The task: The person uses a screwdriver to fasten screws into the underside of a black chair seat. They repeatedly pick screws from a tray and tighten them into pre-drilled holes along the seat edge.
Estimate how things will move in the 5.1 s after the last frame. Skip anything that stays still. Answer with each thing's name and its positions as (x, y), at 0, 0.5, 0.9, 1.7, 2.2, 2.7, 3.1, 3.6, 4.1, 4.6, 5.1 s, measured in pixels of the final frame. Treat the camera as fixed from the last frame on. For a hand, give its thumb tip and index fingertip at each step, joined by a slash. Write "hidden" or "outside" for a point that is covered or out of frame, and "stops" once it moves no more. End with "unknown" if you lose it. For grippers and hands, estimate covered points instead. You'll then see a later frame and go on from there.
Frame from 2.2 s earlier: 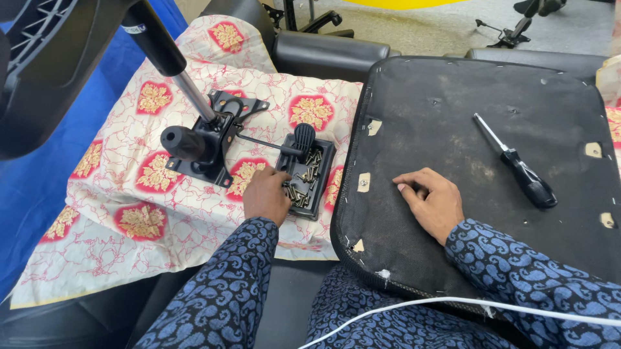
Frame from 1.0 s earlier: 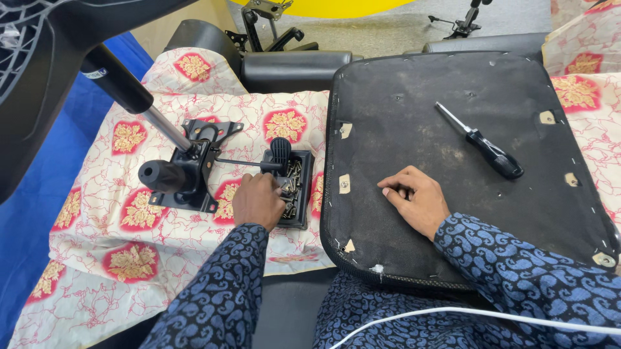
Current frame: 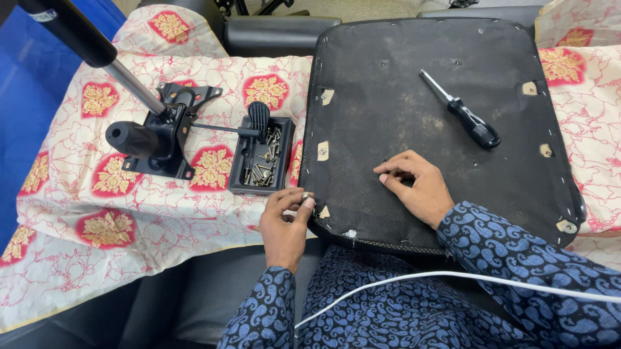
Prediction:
black-handled screwdriver: (462, 111) (462, 111) (435, 117) (361, 152) (347, 168) (315, 198) (309, 192) (324, 198) (330, 201) (323, 198) (329, 194)
small metal screw: (306, 196) (316, 208) (320, 211) (316, 211) (316, 211) (318, 211) (317, 212) stops
left hand: (311, 202)/(310, 194) (318, 214)/(315, 207) (321, 217)/(316, 211) stops
right hand: (383, 179)/(377, 174) (459, 141)/(473, 119) (456, 137)/(464, 123) (386, 115)/(387, 78) (353, 148)/(352, 102) (308, 179)/(288, 144) (300, 177)/(278, 142) (318, 183)/(300, 153) (313, 187)/(299, 157) (310, 188)/(295, 152) (323, 185)/(301, 147)

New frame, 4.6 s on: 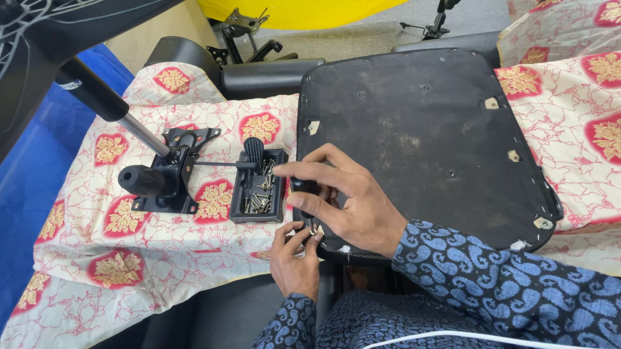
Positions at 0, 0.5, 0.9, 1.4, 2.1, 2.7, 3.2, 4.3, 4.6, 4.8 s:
right hand: (297, 202)/(282, 173) (307, 199)/(286, 168) (308, 199)/(288, 170) (308, 202)/(288, 171) (301, 203)/(284, 175) (304, 201)/(285, 171) (295, 201)/(280, 174) (293, 198)/(277, 170) (294, 195)/(277, 169) (305, 187)/(282, 160)

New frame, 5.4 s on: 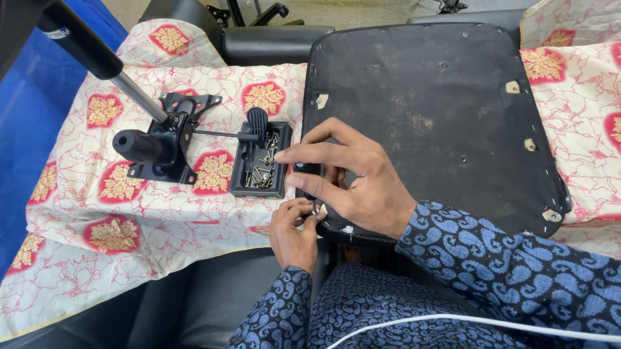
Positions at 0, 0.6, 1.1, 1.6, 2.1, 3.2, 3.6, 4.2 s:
right hand: (296, 178)/(278, 153) (305, 178)/(281, 148) (315, 174)/(294, 142) (311, 171)/(294, 141) (317, 175)/(297, 145) (306, 169)/(287, 141) (313, 168)/(294, 144) (314, 169)/(295, 143)

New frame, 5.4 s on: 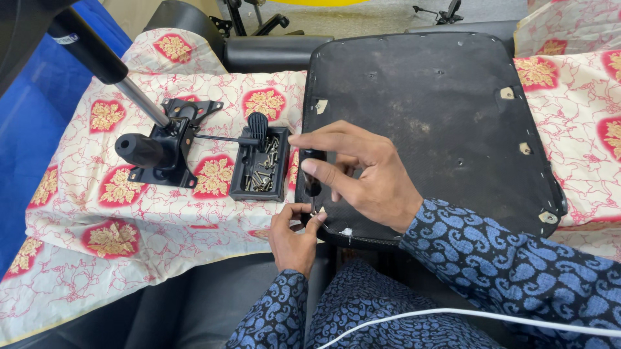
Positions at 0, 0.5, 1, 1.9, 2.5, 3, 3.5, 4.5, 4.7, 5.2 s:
right hand: (308, 167)/(292, 141) (310, 166)/(297, 140) (320, 160)/(296, 133) (305, 177)/(283, 151) (303, 173)/(283, 149) (320, 166)/(295, 140) (317, 175)/(297, 143) (314, 183)/(303, 151) (320, 179)/(300, 148) (317, 185)/(302, 158)

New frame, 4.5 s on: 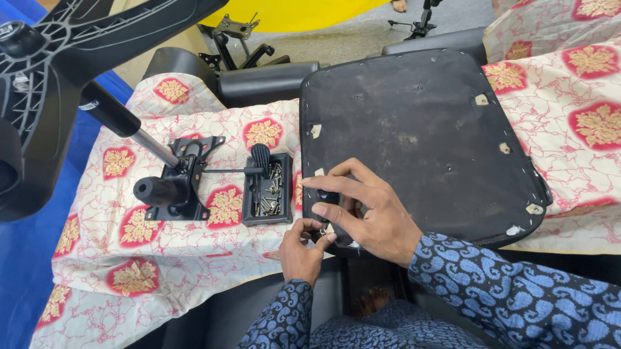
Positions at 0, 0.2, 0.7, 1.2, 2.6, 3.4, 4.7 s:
black-handled screwdriver: (326, 211) (323, 209) (326, 215) (319, 212) (317, 217) (305, 219) (312, 220)
right hand: (321, 207)/(307, 179) (326, 204)/(305, 178) (324, 208)/(308, 186) (318, 203)/(304, 179) (323, 207)/(311, 179) (305, 203)/(292, 176) (306, 203)/(296, 182)

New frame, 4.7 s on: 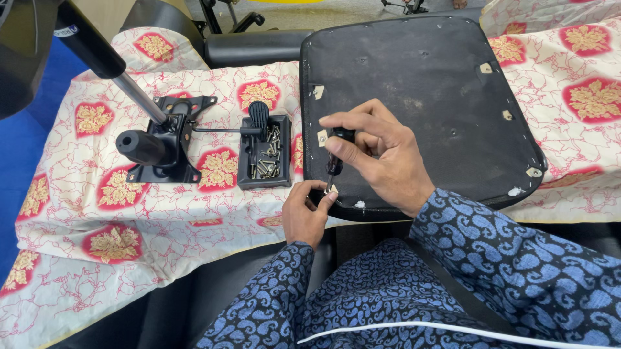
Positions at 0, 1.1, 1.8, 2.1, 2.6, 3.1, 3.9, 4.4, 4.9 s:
right hand: (331, 141)/(321, 119) (344, 140)/(329, 111) (334, 141)/(323, 111) (332, 149)/(323, 123) (334, 146)/(325, 117) (341, 141)/(332, 115) (343, 138)/(330, 114) (344, 141)/(334, 119) (341, 146)/(334, 115)

